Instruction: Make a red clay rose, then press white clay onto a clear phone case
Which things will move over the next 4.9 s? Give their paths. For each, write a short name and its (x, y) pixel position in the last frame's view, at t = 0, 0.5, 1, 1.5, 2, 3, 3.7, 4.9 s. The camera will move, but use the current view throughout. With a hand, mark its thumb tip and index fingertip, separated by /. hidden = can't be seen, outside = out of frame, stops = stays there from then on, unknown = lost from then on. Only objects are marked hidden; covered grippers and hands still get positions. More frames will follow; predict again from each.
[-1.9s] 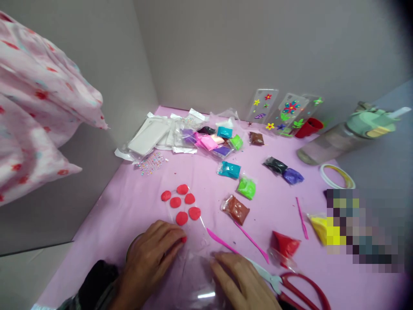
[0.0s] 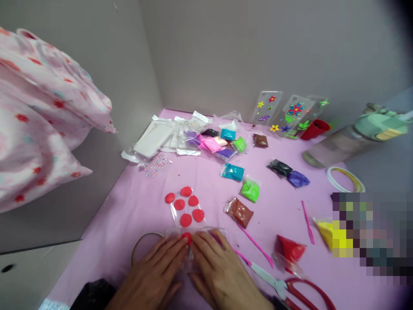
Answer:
clear phone case: (196, 247) (196, 244) (196, 244) (194, 249) (193, 251) (195, 258) (200, 248) (195, 246)
red clay petal: (187, 239) (187, 239) (187, 239) (185, 241) (183, 243) (188, 253) (192, 241) (210, 257)
left hand: (176, 270)/(188, 248) (172, 271)/(187, 253) (170, 273)/(190, 256) (175, 245)/(178, 226) (178, 247)/(181, 225) (161, 247)/(166, 222) (181, 236)/(181, 249) (197, 270)/(189, 282)
right hand: (187, 267)/(187, 243) (176, 277)/(185, 243) (175, 272)/(182, 240) (217, 245)/(207, 232) (207, 248)/(198, 248) (232, 266)/(223, 269) (212, 295)/(201, 290) (212, 266)/(215, 267)

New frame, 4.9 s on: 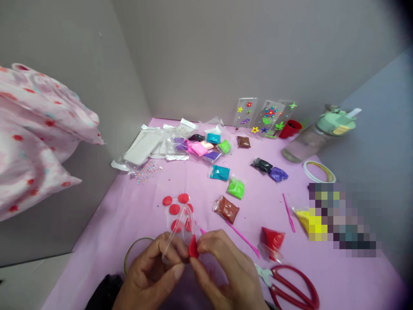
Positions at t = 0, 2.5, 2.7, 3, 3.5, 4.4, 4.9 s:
clear phone case: (181, 241) hidden (190, 251) (189, 249) (186, 254) (165, 183) (164, 180)
red clay petal: (193, 248) (206, 266) (205, 266) (202, 255) (205, 254) (204, 240) (200, 222)
right hand: (196, 257)/(197, 257) (202, 295)/(209, 264) (193, 280)/(201, 262) (204, 264)/(206, 258) (201, 260)/(207, 257) (208, 232)/(203, 233) (196, 225)/(198, 216)

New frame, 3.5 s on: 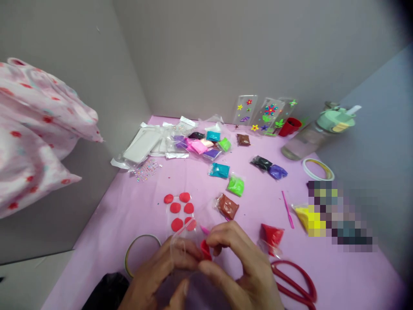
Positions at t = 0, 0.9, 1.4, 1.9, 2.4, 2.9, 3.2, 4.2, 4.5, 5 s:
clear phone case: (187, 250) (165, 180) (164, 177) stops
red clay petal: (206, 250) (204, 236) (200, 218) (195, 216) (190, 217) (191, 216) (190, 217) (187, 228) (192, 224) (192, 225)
red clay petal: (177, 225) (177, 225) (177, 225) (177, 225) (177, 225) (177, 225) (177, 224) (185, 217) stops
left hand: (187, 278)/(205, 273) (152, 184)/(149, 174) (176, 201)/(174, 185) (193, 214)/(190, 204) (192, 219)/(194, 214) (176, 225)/(181, 220) (176, 224)/(181, 223) (187, 218)/(189, 210) (188, 221)/(188, 212) (190, 222)/(190, 212)
right hand: (201, 255)/(208, 253) (209, 228)/(203, 229) (197, 221)/(199, 212) (191, 220)/(193, 212) (189, 218)/(189, 219) (191, 214)/(191, 216) (190, 216)/(190, 219) (188, 226)/(189, 226) stops

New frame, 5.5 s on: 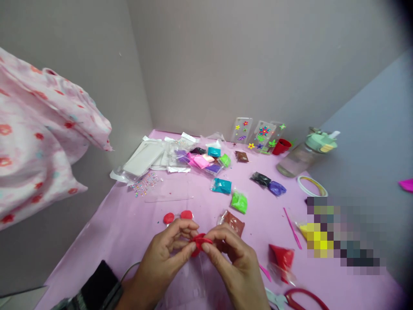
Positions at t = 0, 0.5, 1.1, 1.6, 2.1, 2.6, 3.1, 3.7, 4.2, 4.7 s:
red clay petal: (203, 241) (204, 240) (201, 241) (202, 244) (168, 211) (151, 196) (150, 197) (178, 218) (189, 232) (189, 233)
red clay petal: (199, 238) (199, 239) (198, 240) (199, 244) (168, 211) (150, 196) (150, 197) (178, 218) (188, 232) (188, 233)
red clay petal: (169, 218) (169, 218) (169, 218) (169, 218) (169, 218) (169, 218) (165, 217) (199, 239) (195, 233) (194, 231)
left hand: (198, 244)/(199, 231) (198, 243)/(199, 232) (199, 245)/(197, 231) (197, 241)/(199, 244) (165, 207)/(164, 209) (149, 196)/(150, 194) (150, 196)/(153, 194) (182, 219)/(184, 214) (193, 233)/(190, 217) (193, 235)/(191, 220)
right hand: (203, 241)/(201, 247) (204, 238)/(204, 245) (198, 243)/(199, 240) (197, 245)/(196, 245) (208, 233)/(204, 244) (179, 222)/(180, 223) (171, 217)/(167, 218) (199, 235)/(201, 238) (196, 232)/(196, 235) (197, 230)/(198, 233)

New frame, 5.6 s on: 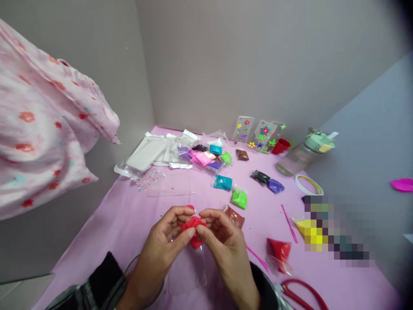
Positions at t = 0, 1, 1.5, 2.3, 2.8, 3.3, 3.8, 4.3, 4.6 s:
red clay petal: (193, 226) (196, 226) (203, 227) (205, 228) (204, 226) (201, 224) stops
red clay petal: (191, 226) (194, 225) (201, 231) (203, 231) hidden hidden hidden hidden hidden
red clay petal: (198, 223) (199, 225) (205, 223) (208, 225) hidden hidden hidden hidden hidden
left hand: (197, 224)/(194, 214) (199, 226)/(198, 229) (190, 231)/(201, 229) (197, 238)/(207, 239) (198, 234)/(196, 217) (198, 228)/(197, 226) (197, 228)/(195, 228) (202, 237)/(199, 226) (201, 235)/(201, 227)
right hand: (196, 225)/(197, 218) (198, 223)/(196, 227) (209, 215)/(204, 220) (203, 224)/(200, 217) (199, 228)/(197, 216) (196, 233)/(198, 211) (197, 231)/(198, 212) (199, 229)/(200, 212) (199, 228)/(199, 213)

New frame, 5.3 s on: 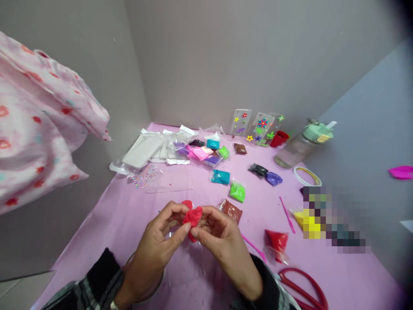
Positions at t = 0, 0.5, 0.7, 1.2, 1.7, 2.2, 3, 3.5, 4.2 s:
right hand: (188, 230)/(191, 217) (188, 229)/(191, 220) (192, 223)/(192, 220) (192, 226)/(192, 223) (194, 222)/(191, 221) (194, 221)/(192, 222) (190, 228)/(192, 218) (194, 222)/(191, 218) (194, 220)/(190, 218)

